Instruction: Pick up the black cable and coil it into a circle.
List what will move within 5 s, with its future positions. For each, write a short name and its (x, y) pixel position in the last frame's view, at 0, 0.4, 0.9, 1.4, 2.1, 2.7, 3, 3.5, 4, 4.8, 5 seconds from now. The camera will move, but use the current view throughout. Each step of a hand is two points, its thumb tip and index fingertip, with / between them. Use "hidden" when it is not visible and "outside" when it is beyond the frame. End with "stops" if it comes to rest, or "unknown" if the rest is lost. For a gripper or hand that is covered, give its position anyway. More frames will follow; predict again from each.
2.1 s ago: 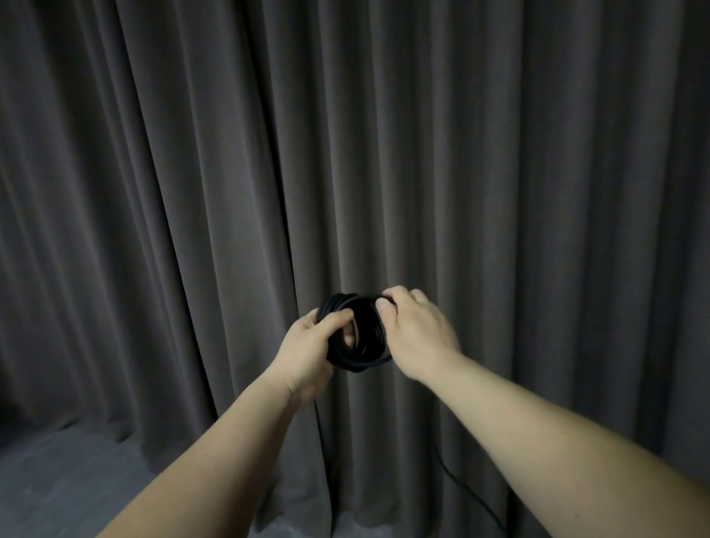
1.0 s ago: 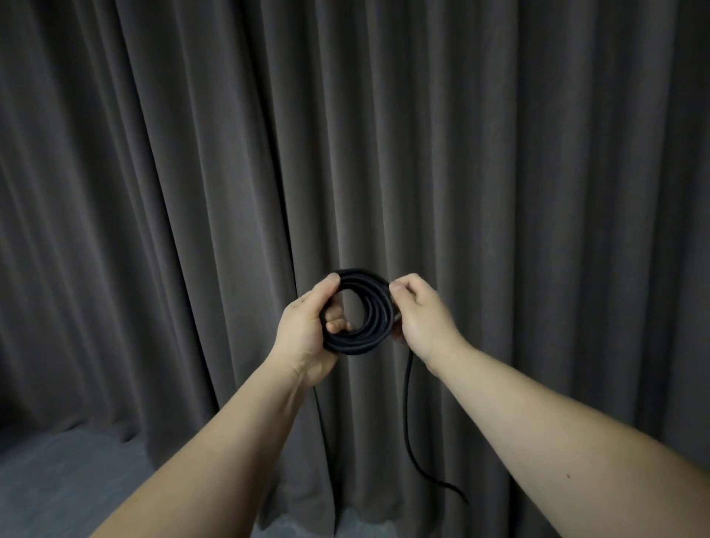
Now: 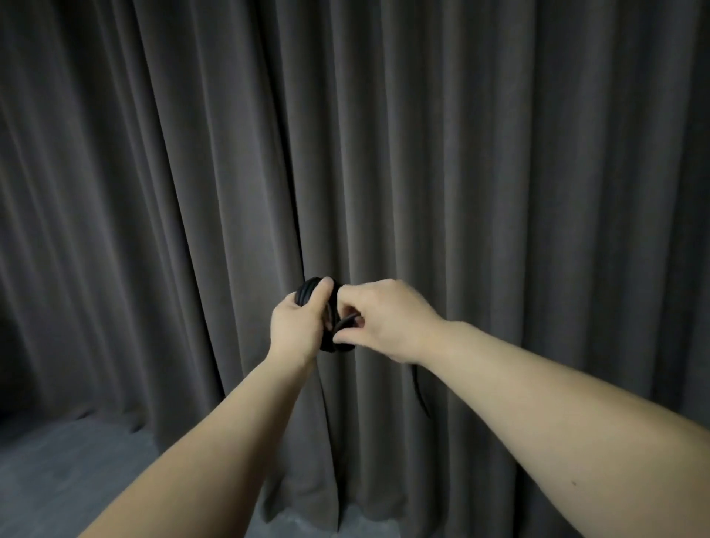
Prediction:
black cable: (327, 315) (362, 329) (363, 328) (362, 315) (370, 308) (380, 306) (369, 304) (341, 307) (327, 296) (359, 322) (371, 326)
left hand: (333, 280)/(332, 299) (365, 293)/(369, 306) (373, 321)/(365, 314) (357, 299)/(352, 300) (366, 289)/(356, 295) (373, 282)/(373, 295) (361, 271)/(359, 293) (323, 274)/(325, 295) (301, 265)/(306, 284) (341, 288)/(345, 310) (362, 292)/(363, 309)
right hand: (329, 333)/(344, 322) (340, 339)/(386, 325) (375, 288)/(374, 296) (391, 282)/(383, 286) (381, 269)/(372, 291) (397, 269)/(389, 290) (393, 268)/(381, 287) (397, 309)/(389, 304) (416, 318)/(419, 337) (419, 277)/(413, 277) (387, 289)/(382, 294)

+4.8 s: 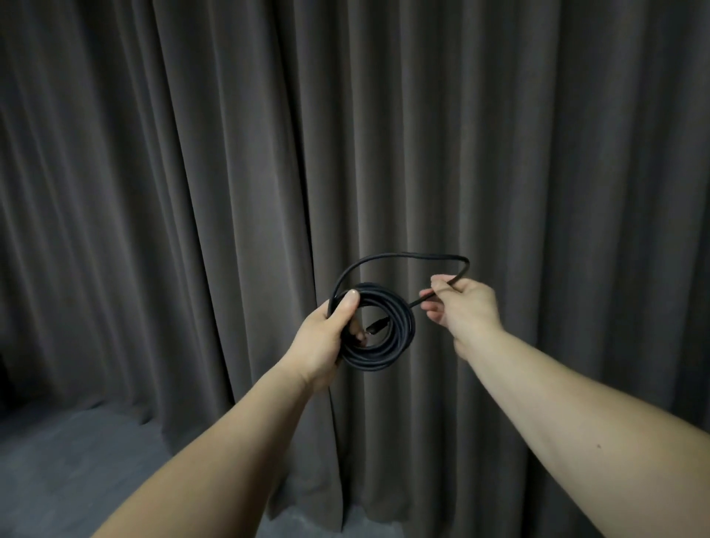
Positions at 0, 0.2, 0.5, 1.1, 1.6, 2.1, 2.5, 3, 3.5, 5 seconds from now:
black cable: (374, 326) (386, 332) (387, 330) (366, 322) (340, 319) (329, 322) (326, 318) (318, 319) (337, 315) (332, 321)
left hand: (357, 291)/(359, 314) (378, 296)/(378, 314) (376, 299)/(387, 307) (363, 292)/(356, 305) (332, 292)/(324, 314) (321, 290)/(315, 311) (316, 288)/(311, 311) (306, 288)/(302, 312) (328, 287)/(320, 310) (323, 285)/(323, 280)
right hand: (436, 281)/(430, 281) (403, 293)/(397, 298) (405, 276)/(385, 305) (381, 343)/(389, 345) (372, 333)/(375, 347) (360, 333)/(357, 341) (381, 366)/(363, 363) (384, 348)/(371, 354) (348, 352)/(346, 335) (377, 299)/(371, 319)

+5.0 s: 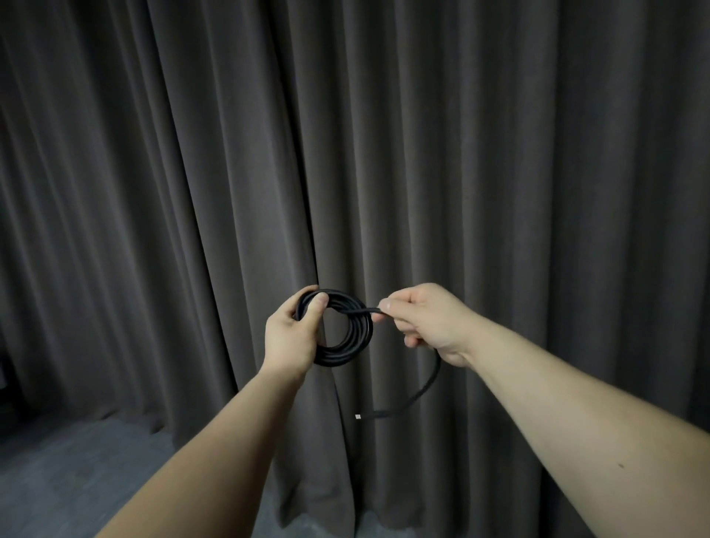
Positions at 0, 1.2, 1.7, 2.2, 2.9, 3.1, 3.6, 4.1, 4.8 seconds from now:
black cable: (335, 327) (381, 313) (386, 328) (354, 305) (380, 317) (377, 314) (380, 319) (381, 329) (310, 316)
left hand: (325, 290)/(324, 285) (354, 288)/(371, 295) (380, 270)/(392, 303) (331, 263)/(350, 283) (354, 272)/(372, 267) (354, 273)/(368, 266) (361, 279)/(367, 267) (367, 287)/(370, 284) (290, 279)/(295, 281)
right hand: (380, 303)/(375, 324) (396, 295)/(389, 298) (391, 299)/(384, 298) (413, 333)/(406, 328) (414, 286)/(412, 288) (410, 292)/(402, 295) (373, 295)/(372, 312) (373, 303)/(380, 270) (382, 340)/(387, 342)

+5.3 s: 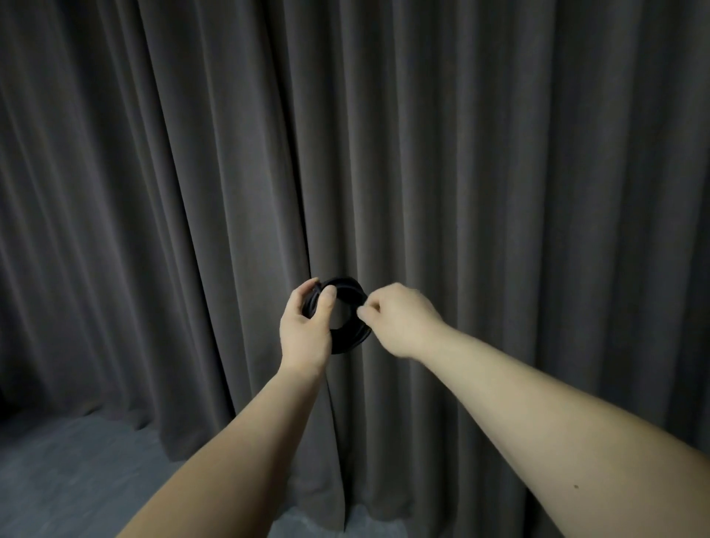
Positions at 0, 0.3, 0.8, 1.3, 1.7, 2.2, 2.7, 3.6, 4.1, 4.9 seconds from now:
black cable: (338, 315) (348, 312) (399, 325) (394, 323) (386, 308) (384, 314) (387, 320) (391, 335) stops
left hand: (330, 286)/(323, 277) (326, 281)/(336, 286) (388, 312)/(375, 304) (365, 277)/(384, 297) (350, 280)/(374, 282) (345, 293)/(366, 293) (351, 292)/(375, 303) (373, 341)/(382, 329) (369, 341)/(377, 332) (379, 322)/(386, 326)
right hand: (361, 302)/(368, 322) (385, 277)/(380, 295) (405, 269)/(405, 290) (414, 251)/(426, 264) (395, 308)/(392, 281) (390, 304)/(388, 280) (401, 299)/(388, 294) (392, 309)/(381, 299) (396, 314)/(377, 302) (382, 316)/(388, 292)

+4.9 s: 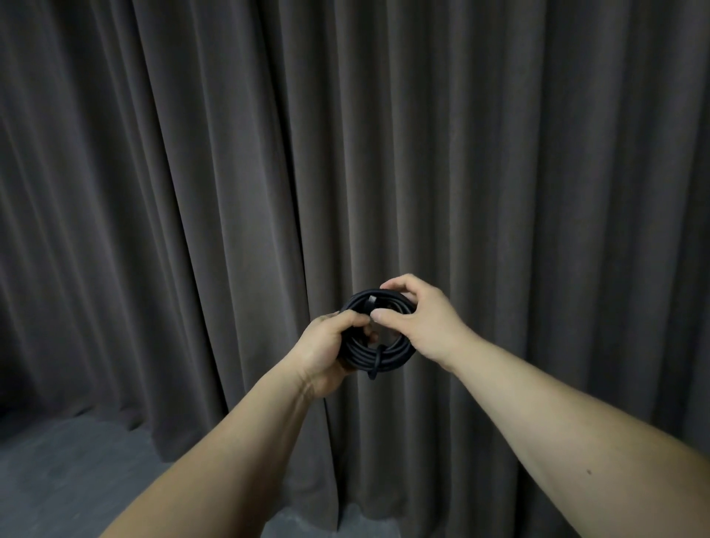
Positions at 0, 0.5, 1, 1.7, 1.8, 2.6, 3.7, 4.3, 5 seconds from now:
black cable: (377, 332) (372, 324) (372, 320) (364, 308) (367, 308) (368, 316) (356, 307) (347, 318) (364, 382)
left hand: (369, 320)/(375, 323) (362, 306)/(386, 310) (363, 305)/(380, 307) (365, 304)/(362, 301) (370, 306)/(364, 302) (369, 318)/(364, 308) (335, 299)/(344, 297) (325, 308)/(330, 301) (345, 379)/(348, 378)
right hand: (372, 313)/(378, 290) (376, 307)/(380, 305) (372, 312)/(375, 309) (365, 298)/(365, 287) (365, 300)/(364, 291) (384, 300)/(380, 292) (372, 283)/(374, 270) (365, 308)/(376, 281) (387, 384)/(381, 376)

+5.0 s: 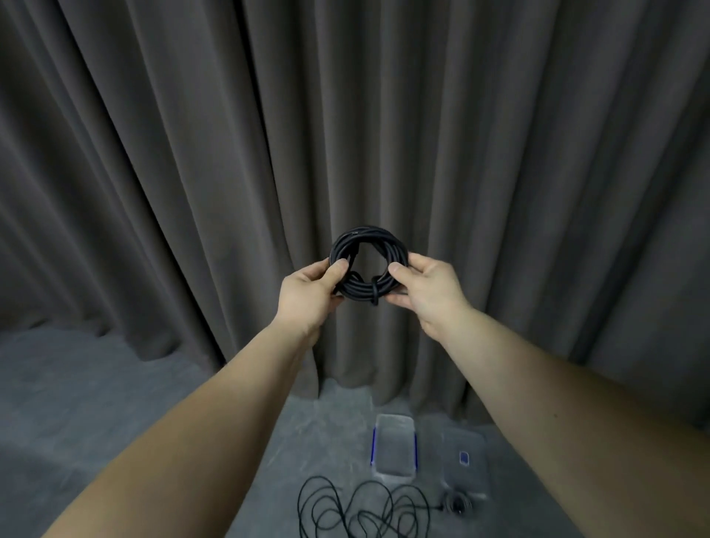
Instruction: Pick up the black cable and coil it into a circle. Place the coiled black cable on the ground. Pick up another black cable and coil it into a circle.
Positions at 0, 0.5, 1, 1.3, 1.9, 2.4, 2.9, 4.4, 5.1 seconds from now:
black cable: (368, 264) (444, 335) (492, 455) (493, 506) (494, 521) (495, 521) (495, 518) (495, 518) hidden
black cable: (364, 512) (364, 512) (364, 512) (364, 512) (364, 512) (364, 512) (364, 512) (385, 531) (388, 530)
left hand: (345, 262)/(349, 261) (424, 338)/(414, 334) (470, 455)/(472, 447) (477, 515)/(476, 506) outside/(477, 522) outside/(481, 520) outside/(463, 518) (406, 512)/(407, 503) (418, 508)/(426, 515)
right hand: (390, 266)/(384, 258) (460, 338)/(458, 332) (502, 463)/(499, 456) (504, 515)/(507, 510) (500, 526)/(501, 528) (501, 527)/(508, 528) (475, 523)/(479, 523) (432, 511)/(425, 505) (433, 498)/(434, 502)

